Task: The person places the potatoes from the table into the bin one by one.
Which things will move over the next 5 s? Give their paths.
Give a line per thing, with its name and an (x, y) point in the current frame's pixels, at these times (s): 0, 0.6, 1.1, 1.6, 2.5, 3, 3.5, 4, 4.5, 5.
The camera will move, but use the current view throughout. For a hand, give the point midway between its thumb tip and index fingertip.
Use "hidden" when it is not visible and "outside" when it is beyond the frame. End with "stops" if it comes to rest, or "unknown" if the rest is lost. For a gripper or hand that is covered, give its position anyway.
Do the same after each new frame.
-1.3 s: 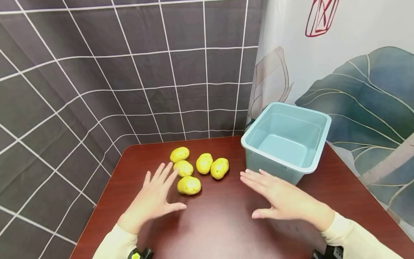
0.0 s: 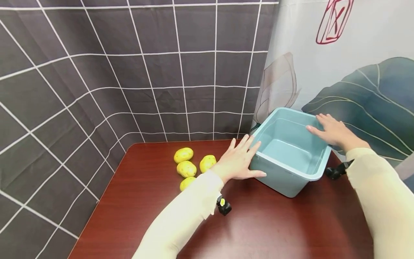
light blue plastic bin: (290, 151) (290, 150) (289, 154) (284, 160) (269, 166) (262, 169) (260, 171) (256, 173) (256, 172) (264, 170)
right hand: (317, 120) (320, 120) (316, 123) (307, 125) (285, 128) unknown

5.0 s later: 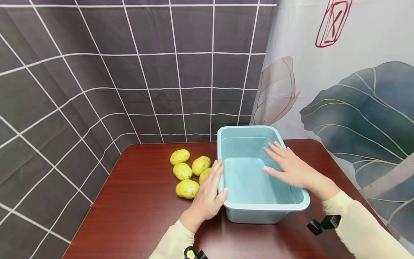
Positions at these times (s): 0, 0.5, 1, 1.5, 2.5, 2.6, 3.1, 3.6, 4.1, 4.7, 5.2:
yellow potato: (187, 189) (187, 189) (187, 189) (190, 188) (190, 189) (190, 190) (188, 192) (188, 187) (193, 180) (202, 169) (218, 159)
left hand: (228, 178) (232, 177) (230, 176) (199, 180) (194, 191) (193, 191) (191, 193) (192, 188) (197, 181) (206, 171) (221, 160)
right hand: (268, 159) (277, 156) unknown

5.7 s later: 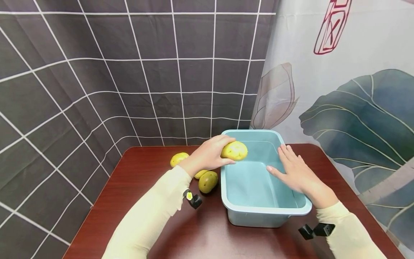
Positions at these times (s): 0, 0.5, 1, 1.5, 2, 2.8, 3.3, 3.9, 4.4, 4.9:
yellow potato: (234, 151) (239, 148) (246, 153) (253, 161) (260, 168) (247, 176) (244, 177) (247, 176) stops
left hand: (238, 152) (242, 149) (249, 154) (257, 162) (264, 169) (250, 176) (251, 171) (257, 171) stops
right hand: (277, 158) (276, 152) (272, 141) (273, 140) unknown

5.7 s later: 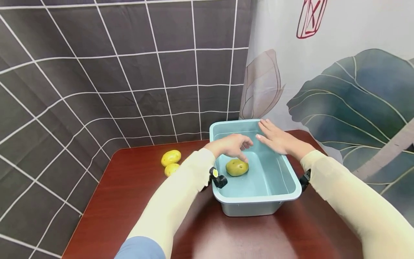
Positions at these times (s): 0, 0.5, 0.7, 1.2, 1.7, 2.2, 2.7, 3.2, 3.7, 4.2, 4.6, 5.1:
yellow potato: hidden (201, 177) (201, 177) (201, 177) (201, 177) (201, 177) (201, 176) (197, 182) (190, 190) (190, 190) (192, 189) (191, 186)
left hand: (254, 153) (221, 134) (203, 139) (192, 155) (195, 170) (199, 176) (205, 177) (201, 182) (193, 190) (194, 190) (198, 188) (197, 185)

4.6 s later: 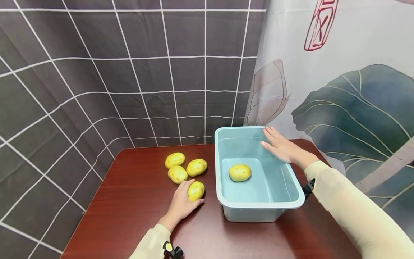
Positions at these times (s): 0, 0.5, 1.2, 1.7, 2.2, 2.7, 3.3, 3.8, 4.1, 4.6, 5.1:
light blue plastic bin: (256, 173) (256, 173) (256, 173) (257, 174) (256, 174) (254, 178) (251, 185) stops
yellow potato: (196, 191) (195, 189) (196, 172) (199, 165) (209, 157) (219, 153) (229, 153) (236, 158) (239, 158) (246, 165) (248, 174)
left hand: (201, 190) (201, 188) (202, 172) (206, 164) (216, 156) (226, 153) (236, 153) (242, 159) (245, 158) (251, 167) (254, 176)

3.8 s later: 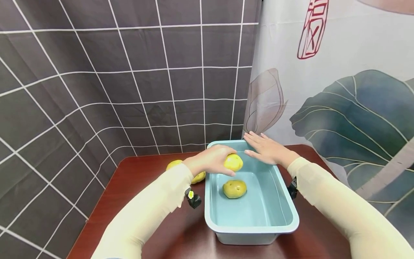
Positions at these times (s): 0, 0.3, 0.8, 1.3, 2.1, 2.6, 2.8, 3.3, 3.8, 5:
yellow potato: (233, 163) (236, 163) (243, 170) (247, 180) (245, 181) (250, 193) stops
left hand: (239, 164) (242, 164) (249, 172) (253, 181) (249, 182) (248, 180) (249, 180) (249, 179) (250, 178) (198, 156)

